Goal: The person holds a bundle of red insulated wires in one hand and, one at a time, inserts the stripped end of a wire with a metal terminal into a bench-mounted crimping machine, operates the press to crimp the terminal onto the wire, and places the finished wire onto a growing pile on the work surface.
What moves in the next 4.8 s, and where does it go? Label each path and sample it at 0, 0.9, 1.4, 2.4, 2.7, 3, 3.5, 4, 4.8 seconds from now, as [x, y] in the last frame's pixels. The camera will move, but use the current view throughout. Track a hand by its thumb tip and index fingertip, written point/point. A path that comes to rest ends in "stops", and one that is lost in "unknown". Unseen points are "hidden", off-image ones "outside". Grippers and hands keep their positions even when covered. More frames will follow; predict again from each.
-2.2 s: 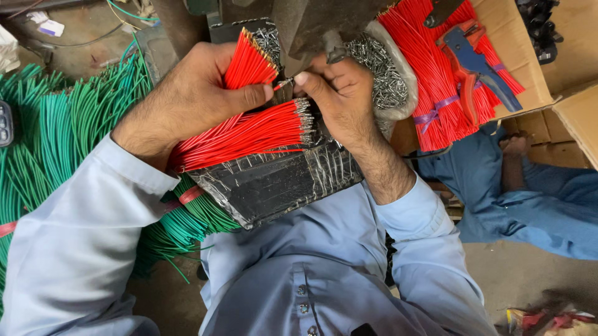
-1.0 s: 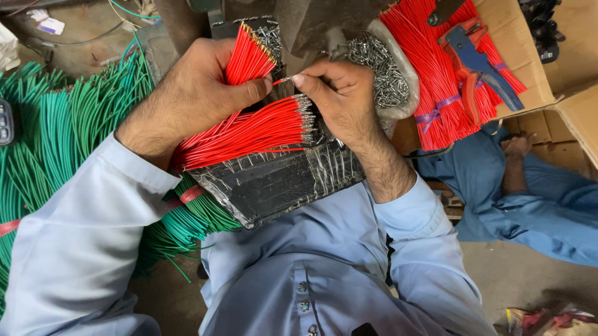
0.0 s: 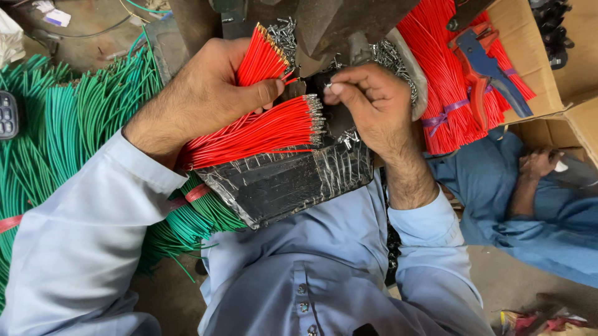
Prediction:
small metal terminal: [329, 86] [299, 80] hidden hidden hidden hidden hidden hidden hidden
left hand: [280, 89]/[279, 82] [275, 86]/[275, 78] [289, 108]/[283, 83] [285, 93]/[284, 80] [280, 86]/[279, 78] [279, 85]/[278, 75] [288, 99]/[281, 86] [290, 93]/[287, 80] [282, 87]/[281, 77]
right hand: [338, 85]/[335, 79] [310, 84]/[308, 79] [343, 124]/[345, 108] [343, 89]/[341, 83] [321, 79]/[322, 73] [312, 82]/[313, 80] [341, 103]/[334, 97] [345, 99]/[346, 93] [337, 81]/[332, 74]

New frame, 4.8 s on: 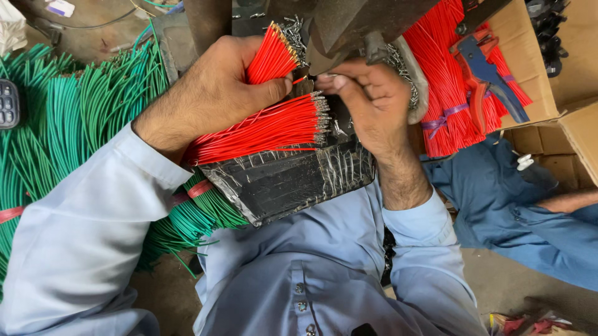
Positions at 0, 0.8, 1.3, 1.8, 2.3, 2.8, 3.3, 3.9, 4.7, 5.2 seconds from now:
right hand: [340, 82]/[335, 74] [317, 87]/[315, 81] [345, 126]/[352, 117] [325, 82]/[324, 75] [317, 81]/[315, 82] [338, 127]/[338, 115] [341, 83]/[336, 77] [314, 83]/[314, 78] [350, 115]/[350, 109] [322, 81]/[318, 73]

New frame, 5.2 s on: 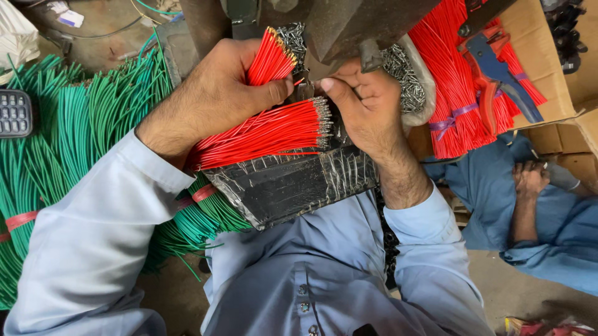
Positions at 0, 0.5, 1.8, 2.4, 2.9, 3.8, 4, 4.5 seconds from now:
bundle of red wires with stripped ends: [269, 63] [267, 62] [270, 66] [276, 73] [272, 66] [269, 65] [268, 65] [273, 78]
left hand: [287, 89]/[288, 82] [290, 88]/[285, 78] [288, 88]/[284, 81] [296, 106]/[288, 87] [295, 94]/[291, 82] [281, 88]/[284, 78] [284, 91]/[283, 81] [291, 107]/[288, 97]
right hand: [326, 84]/[322, 75] [316, 84]/[318, 83] [318, 85]/[321, 85] [355, 130]/[349, 121] [349, 97]/[340, 90] [319, 84]/[320, 86] [323, 92]/[318, 83] [316, 121]/[322, 115]

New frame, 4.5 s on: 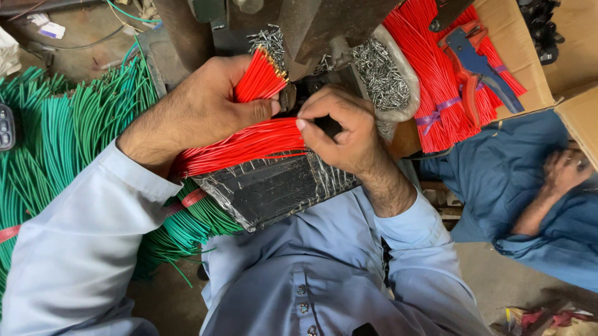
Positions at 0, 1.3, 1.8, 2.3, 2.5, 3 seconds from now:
bundle of red wires with stripped ends: [258, 80] [257, 67] [255, 66] [255, 64] [254, 62] [250, 62]
left hand: [277, 108]/[274, 99] [278, 93]/[282, 89] [274, 87]/[275, 91] [274, 86]/[272, 92] [272, 86]/[270, 91] [268, 85]/[267, 89]
right hand: [304, 121]/[309, 115] [338, 105]/[334, 101] [309, 80]/[305, 76] [302, 85]/[302, 83] [308, 81]/[305, 78] [310, 77]/[307, 68]

